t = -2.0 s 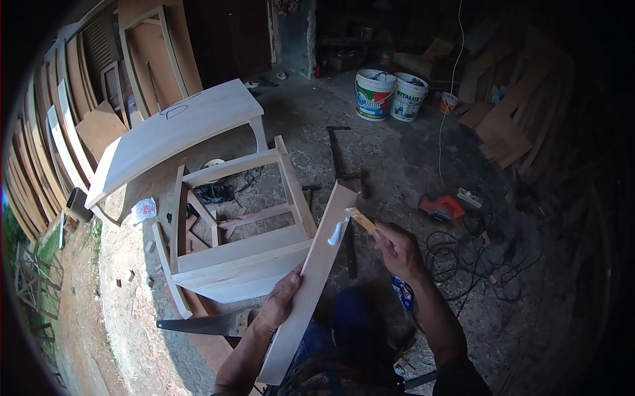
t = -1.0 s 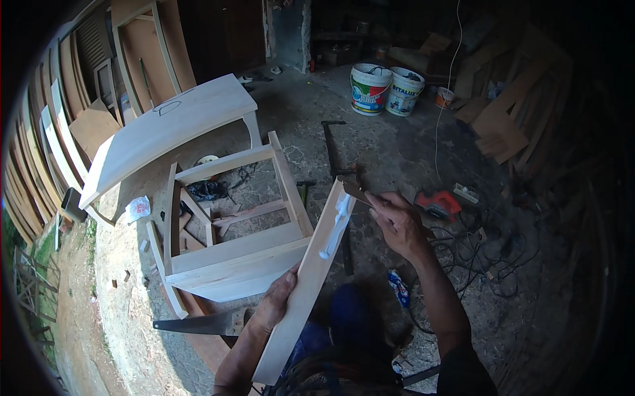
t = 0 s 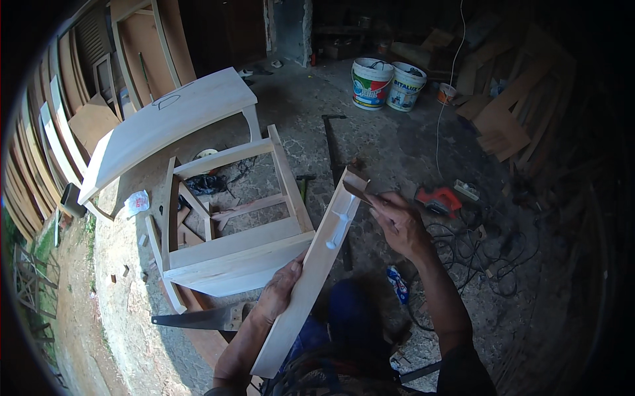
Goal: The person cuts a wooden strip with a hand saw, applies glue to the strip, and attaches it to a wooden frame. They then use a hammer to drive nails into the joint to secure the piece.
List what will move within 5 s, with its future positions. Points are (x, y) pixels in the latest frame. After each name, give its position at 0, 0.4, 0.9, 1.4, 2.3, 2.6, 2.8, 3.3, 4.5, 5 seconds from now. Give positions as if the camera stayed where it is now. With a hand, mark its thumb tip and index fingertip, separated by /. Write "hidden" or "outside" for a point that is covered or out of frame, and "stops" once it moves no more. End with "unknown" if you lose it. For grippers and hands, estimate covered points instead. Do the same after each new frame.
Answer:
long pale wooden strip: (315, 269) (312, 264) (308, 261) (309, 257) (306, 241) (300, 237) (299, 238) (275, 227) (189, 244) (235, 199)
flat wooden glue spreader: (363, 196) (325, 262) (337, 234) (309, 285) (309, 304) (307, 317) (309, 267) (302, 343) (375, 269) (374, 257)
left hand: (298, 262)/(312, 248) (295, 248)/(312, 237) (297, 244)/(314, 229) (300, 232)/(314, 219) (288, 205)/(302, 197) (280, 196)/(295, 190) (280, 195)/(292, 187) (251, 187)/(266, 181) (169, 223)/(183, 210) (214, 185)/(228, 168)
right hand: (376, 213)/(367, 194) (344, 274)/(330, 254) (350, 256)/(339, 237) (326, 297)/(313, 281) (326, 313)/(312, 301) (324, 321)/(309, 308) (327, 288)/(314, 273) (323, 342)/(307, 335) (378, 254)/(377, 254) (372, 216)/(365, 218)

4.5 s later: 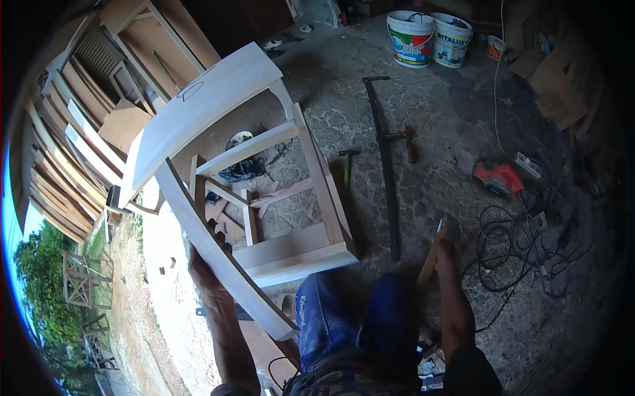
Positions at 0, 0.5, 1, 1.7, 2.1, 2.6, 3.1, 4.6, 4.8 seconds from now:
long pale wooden strip: (215, 257) (252, 211) (249, 172) (384, 135) (399, 169) (336, 142) (256, 241) (268, 234) (257, 242)
left hand: (191, 240)/(205, 222) (224, 199)/(239, 175) (211, 151)/(223, 124) (335, 213)/(335, 218) (328, 219)/(331, 217) (247, 216)/(251, 203) (195, 292)/(191, 284) (216, 287)/(213, 278) (216, 287)/(213, 279)
right hand: (436, 238)/(436, 236) (428, 203)/(421, 202) (336, 221)/(303, 205) (418, 232)/(415, 201) (415, 234)/(415, 217) (409, 228)/(412, 207) (356, 247)/(337, 235) (368, 245)/(348, 234) (354, 246)/(333, 235)

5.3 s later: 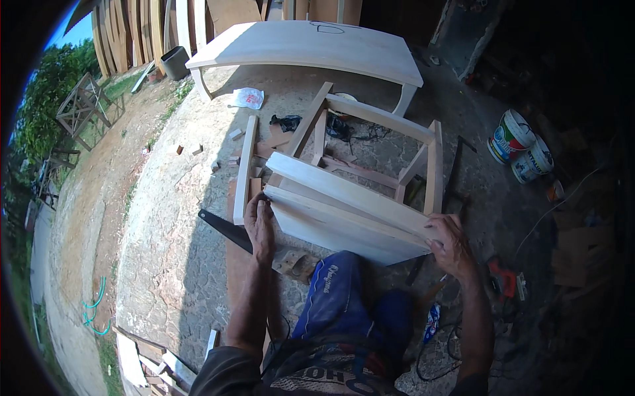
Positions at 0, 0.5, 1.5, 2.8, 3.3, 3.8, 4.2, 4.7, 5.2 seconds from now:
long pale wooden strip: (352, 196) (343, 205) (366, 213) (363, 213) (366, 212) (358, 210) (359, 205) (365, 199) (368, 202)
left hand: (262, 201)/(265, 193) (259, 196)/(261, 187) (250, 178)/(242, 161) (310, 211)/(329, 190) (309, 211)/(330, 189) (325, 214)/(342, 190) (343, 218)/(361, 197) (349, 216)/(365, 196) (349, 215)/(366, 198)
right hand: (434, 242)/(430, 224) (430, 243)/(425, 227) (441, 241)/(443, 230) (426, 248)/(426, 228) (426, 248)/(426, 229) (435, 248)/(434, 229) (442, 248)/(442, 227) (446, 249)/(447, 227) (447, 252)/(449, 231)

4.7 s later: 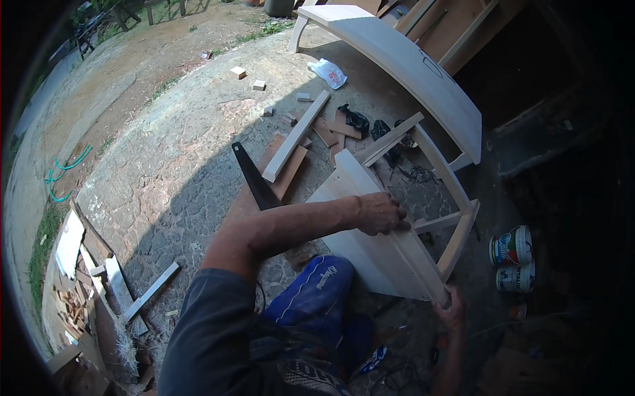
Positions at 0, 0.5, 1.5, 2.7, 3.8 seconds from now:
long pale wooden strip: (400, 228) (401, 232) (426, 270) (419, 267) (384, 215)
left hand: (384, 234)/(406, 226) (385, 234)/(407, 228) (413, 285)/(432, 259) (406, 277)/(429, 266) (375, 213)/(380, 200)
right hand: (435, 304)/(445, 287) (435, 307)/(445, 292) (372, 283)/(369, 283) (399, 296)/(400, 294) (426, 246)/(421, 251)

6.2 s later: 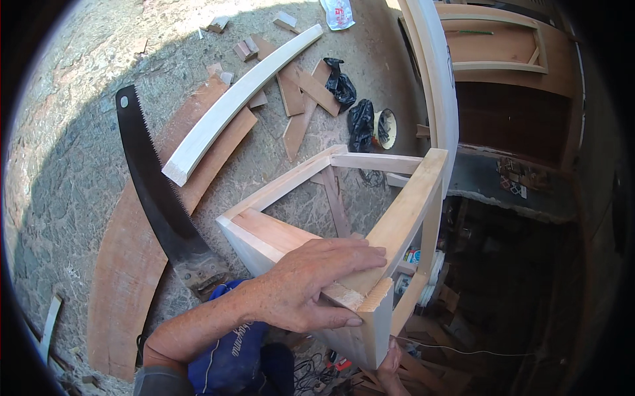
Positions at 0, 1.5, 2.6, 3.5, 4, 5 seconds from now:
long pale wooden strip: (377, 317) (391, 319) (350, 287) (365, 318) (360, 317) (357, 320)
left hand: (355, 325)/(384, 261) (354, 327)/(396, 276) (368, 355)/(395, 340) (345, 318)/(377, 295) (336, 312)/(374, 294) (324, 278)/(373, 272)
right hand: (393, 341)/(378, 335) (364, 362)/(388, 342) (357, 350)/(380, 330) (372, 317)/(374, 311) (357, 324)/(356, 313) (350, 345)/(378, 329)

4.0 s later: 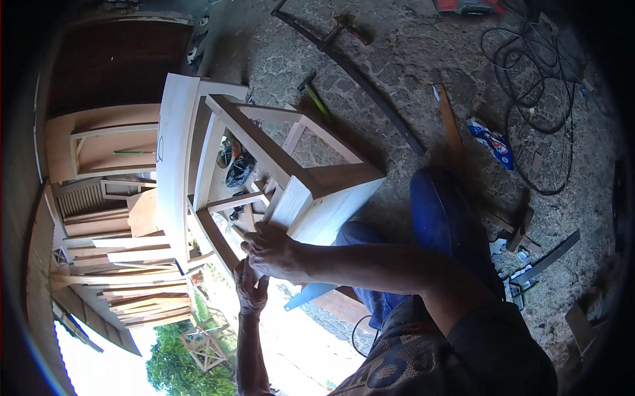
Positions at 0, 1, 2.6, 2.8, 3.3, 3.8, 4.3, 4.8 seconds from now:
long pale wooden strip: (276, 224) (272, 240) hidden hidden hidden (282, 241) stops
small black plastic bag: (234, 212) (234, 212) (246, 171) (239, 185) (213, 202) (133, 210) (206, 78) (386, 82)
left hand: (268, 271)/(249, 252) (255, 290)/(241, 275) (334, 307)/(335, 318) (335, 306)/(336, 317) (335, 306)/(336, 317) (330, 306)/(329, 315) (330, 318)/(333, 322) (334, 305)/(336, 303)
right hand: (265, 260)/(266, 251) (288, 244)/(260, 235) (258, 174)/(257, 170) (247, 188)/(247, 182) (194, 196)/(197, 189) (84, 204)/(85, 192) (124, 64)/(140, 35) (399, 63)/(395, 56)

